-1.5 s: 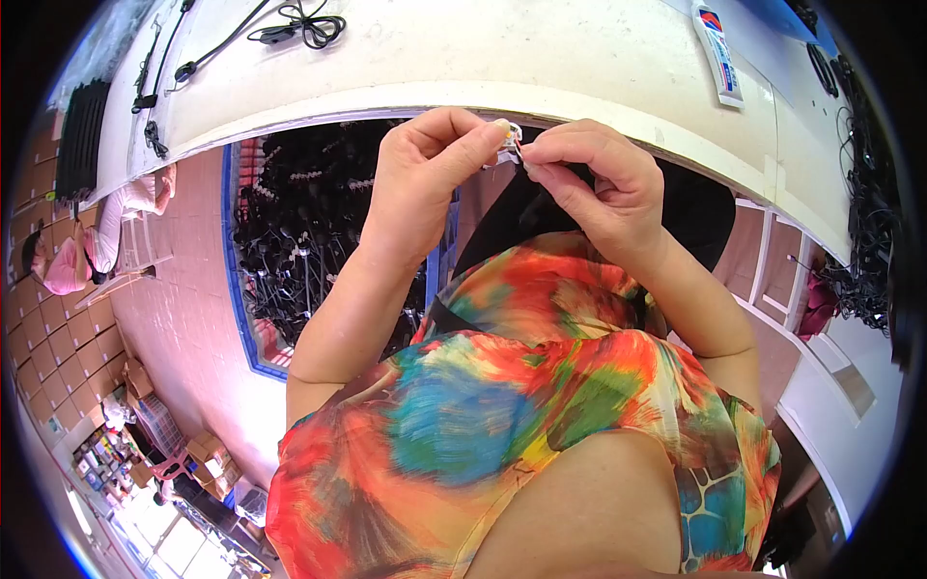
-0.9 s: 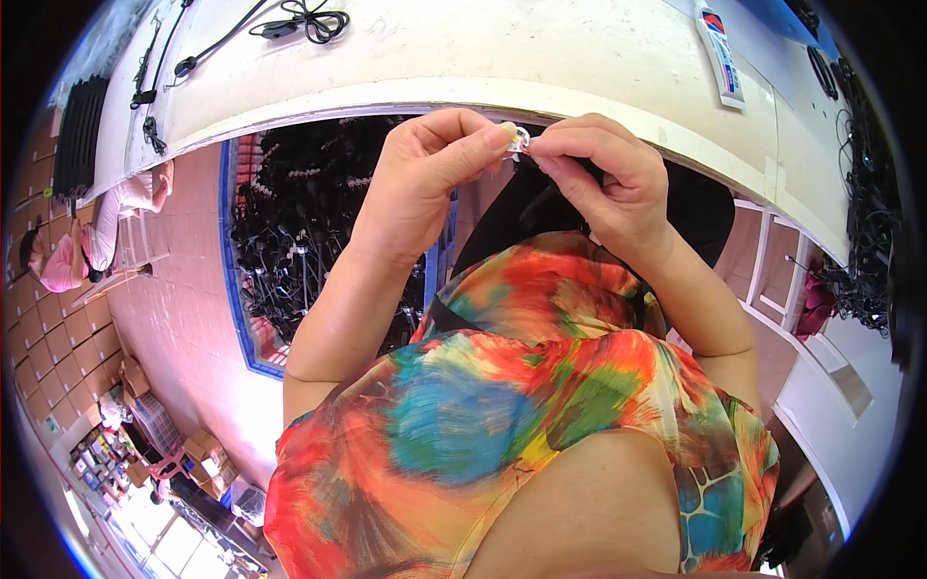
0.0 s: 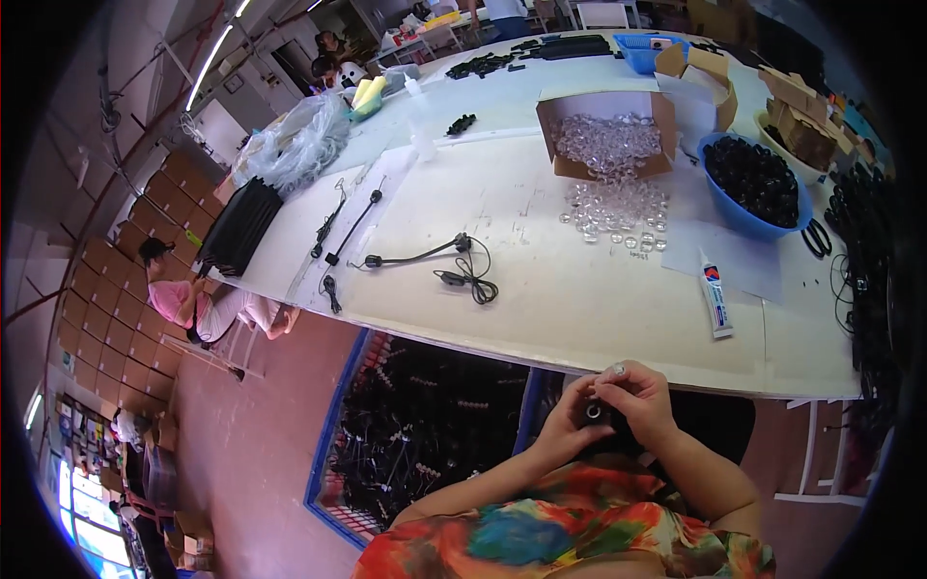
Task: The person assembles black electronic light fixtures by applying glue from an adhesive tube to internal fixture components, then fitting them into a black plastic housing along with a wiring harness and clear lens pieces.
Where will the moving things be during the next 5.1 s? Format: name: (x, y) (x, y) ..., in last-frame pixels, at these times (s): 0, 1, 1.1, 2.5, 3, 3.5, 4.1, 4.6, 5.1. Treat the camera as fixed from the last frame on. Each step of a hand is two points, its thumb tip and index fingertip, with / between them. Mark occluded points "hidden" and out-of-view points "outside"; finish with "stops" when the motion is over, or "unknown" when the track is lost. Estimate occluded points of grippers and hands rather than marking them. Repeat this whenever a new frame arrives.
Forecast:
black gooseneck lamp with cable: (594, 413) (539, 395) (547, 382) (586, 412) (598, 407) (595, 411) (594, 411) (601, 411) (600, 416)
white adhesive tube: (714, 297) (718, 308) (704, 306) (629, 430) (637, 430) (630, 435) (628, 435) (636, 436) (678, 451)
left hand: (610, 432)/(600, 376) (563, 416)/(556, 395) (579, 397)/(574, 383) (619, 414)/(616, 403) (630, 419)/(628, 405) (627, 422)/(625, 414) (625, 421)/(624, 414) (631, 422)/(630, 413) (622, 426)/(620, 416)
right hand: (602, 394)/(603, 388) (706, 302)/(722, 292) (699, 297)/(715, 287) (627, 412)/(644, 417) (630, 414)/(643, 413) (628, 416)/(642, 421) (625, 416)/(641, 423) (634, 416)/(643, 420) (675, 418)/(671, 444)

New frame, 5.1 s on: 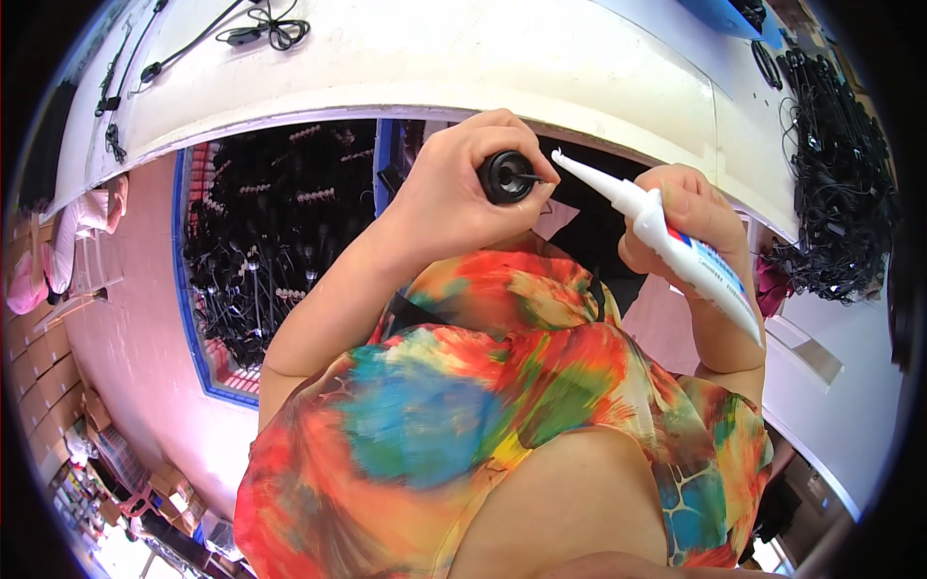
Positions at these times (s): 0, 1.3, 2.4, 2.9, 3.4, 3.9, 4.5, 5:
black gooseneck lamp with cable: (505, 177) (494, 197) (477, 71) (465, 62) (511, 108) (509, 102) (543, 137) (505, 104)
white adhesive tube: (687, 258) (638, 273) (664, 30) stops
left hand: (544, 192)/(540, 175) (533, 221)/(535, 192) (509, 103)/(518, 41) (550, 51)/(546, 3) (610, 123)/(591, 51) (601, 125)/(582, 39) (628, 177)/(624, 83) (574, 124)/(569, 65)
right hand: (658, 192)/(643, 232) (575, 210)/(574, 258) (580, 171)/(572, 163) (495, 205)/(479, 191) (490, 206)/(474, 200) (484, 204)/(472, 195) (489, 204)/(473, 194) (486, 215)/(484, 209)

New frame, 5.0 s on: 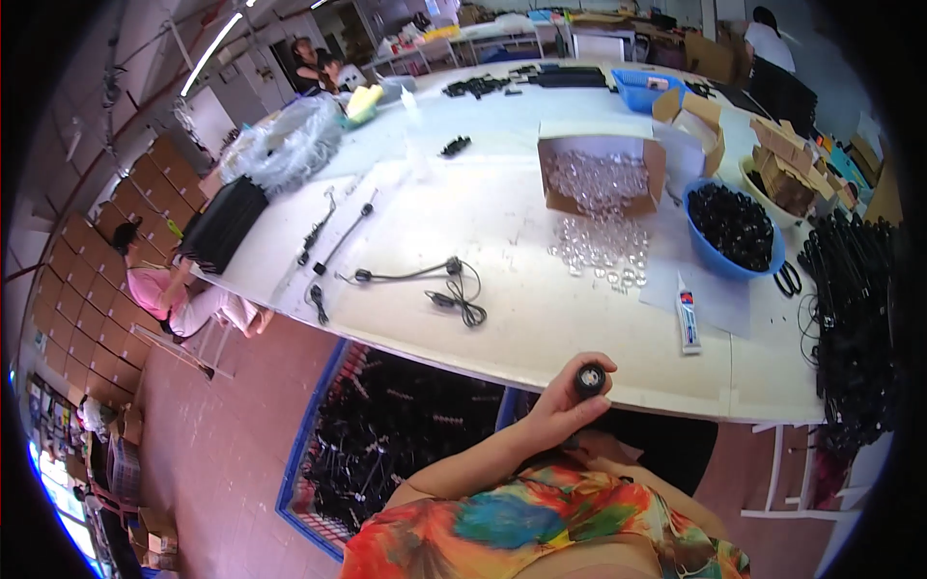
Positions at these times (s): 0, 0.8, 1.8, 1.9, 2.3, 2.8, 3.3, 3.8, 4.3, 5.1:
black gooseneck lamp with cable: (589, 381) (574, 351) (509, 384) (518, 364) (555, 362) (581, 364) (581, 376) (565, 371) (564, 378) (578, 373)
clear round lens: hidden hidden (629, 299) (622, 330) (610, 324) (588, 357) (583, 372) (566, 366) (565, 374) (583, 367)
black ring cap: hidden hidden hidden hidden hidden hidden hidden hidden (664, 261) (600, 344)
left hand: (606, 401)/(610, 371) (605, 376)/(600, 340) (504, 406)/(534, 365) (515, 377)/(540, 352) (554, 377)/(574, 361) (581, 377)/(596, 368) (583, 391)/(597, 381) (568, 386)/(585, 377) (567, 393)/(582, 385) (577, 386)/(590, 375)
right hand: (572, 452)/(572, 449) (563, 432)/(553, 419) (635, 300)/(640, 298) (625, 322)/(631, 321) (611, 329)/(615, 318) (600, 363)/(590, 346) (680, 263)/(675, 242) (718, 216)/(716, 208) (674, 263)/(671, 251) (609, 354)/(594, 330)

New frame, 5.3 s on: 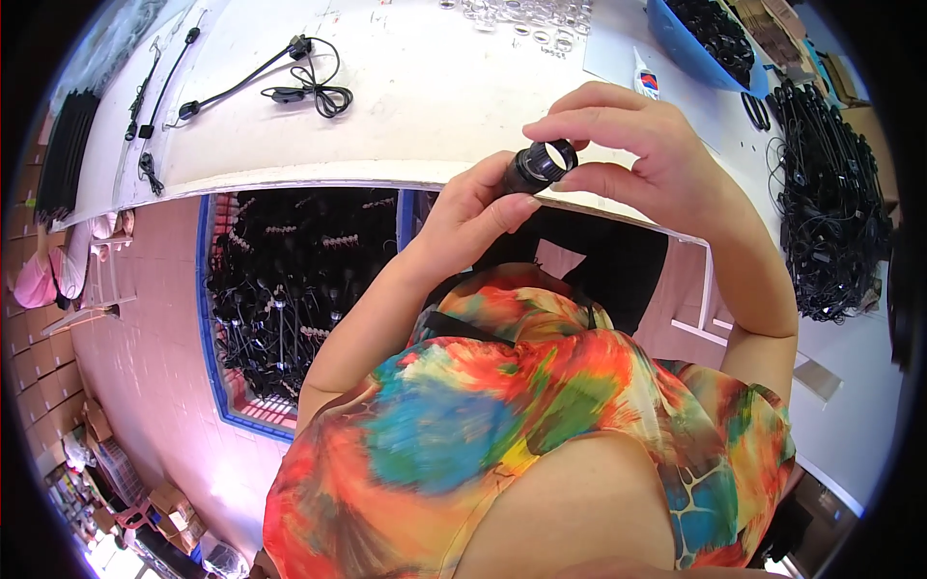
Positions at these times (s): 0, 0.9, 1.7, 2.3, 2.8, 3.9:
black gooseneck lamp with cable: (527, 172) (581, 227) (603, 230) (595, 208) (580, 203) (599, 163)
black ring cap: (552, 158) (617, 220) (629, 226) (627, 206) (599, 188) outside
left hand: (532, 198)/(542, 182) (583, 244)/(600, 215) (598, 259)/(609, 242) (585, 229)/(595, 214) (588, 229)/(601, 209) (572, 119)/(567, 66)
right hand: (574, 175)/(541, 134) (634, 259)/(605, 194) (633, 272)/(640, 223) (631, 246)/(634, 193) (633, 246)/(633, 186) (646, 284)/(632, 223)

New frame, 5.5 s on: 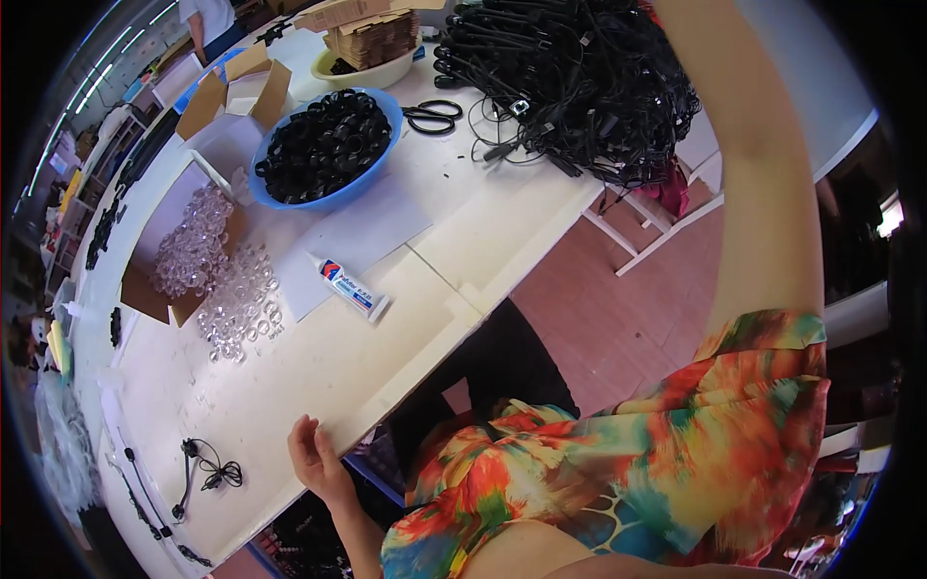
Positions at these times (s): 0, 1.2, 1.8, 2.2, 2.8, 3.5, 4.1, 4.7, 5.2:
black gooseneck lamp with cable: hidden (476, 99) hidden hidden (460, 117) (460, 117) (460, 117) hidden hidden
black gooseneck lamp with cable: (188, 481) (188, 481) (188, 481) (188, 481) (188, 481) (176, 486) outside (334, 497) (372, 502)
left hand: (318, 433)/(306, 418) (327, 433)/(324, 424) (340, 429)/(338, 420) (334, 418)/(329, 407) (196, 484)/(177, 466) (178, 479)/(170, 466) (278, 565)/(267, 556) (271, 570)/(255, 515) (288, 550)/(280, 512)

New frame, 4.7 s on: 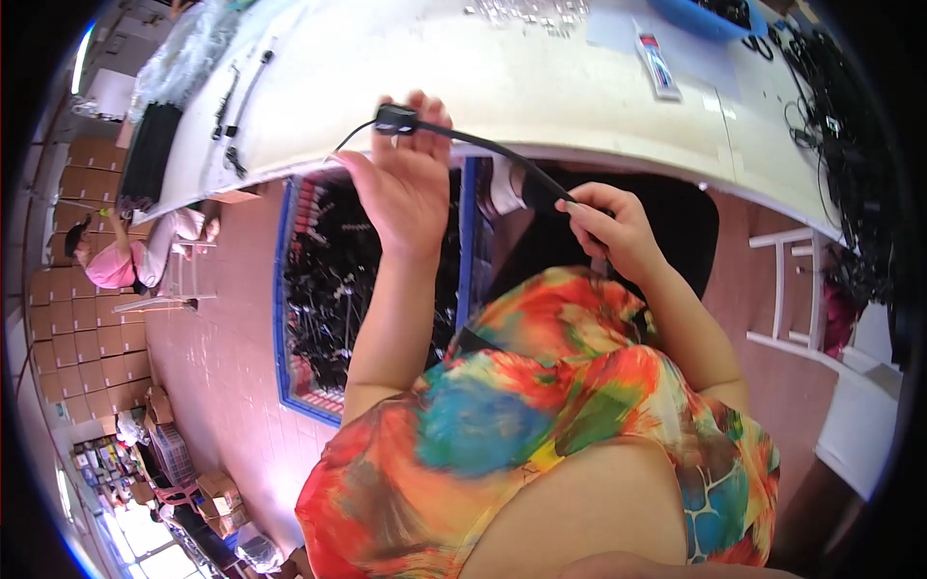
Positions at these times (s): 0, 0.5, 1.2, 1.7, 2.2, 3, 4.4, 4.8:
black gooseneck lamp with cable: (500, 149) (511, 204) (542, 216) (547, 207) (542, 198) (542, 203) (543, 188) (543, 195)
left hand: (332, 158)/(387, 104) (381, 153)/(416, 122) (556, 230)/(555, 194) (473, 173)/(475, 170) (474, 165)/(485, 167) (504, 183)/(505, 189) (507, 164)/(515, 168) (504, 167)/(512, 169)
right hand: (572, 207)/(562, 210) (552, 243)/(554, 255) (506, 179)/(509, 173) (531, 187)/(532, 193) (529, 180)/(511, 162) (540, 187)/(533, 183) (549, 180)/(531, 163) (552, 185)/(533, 169)

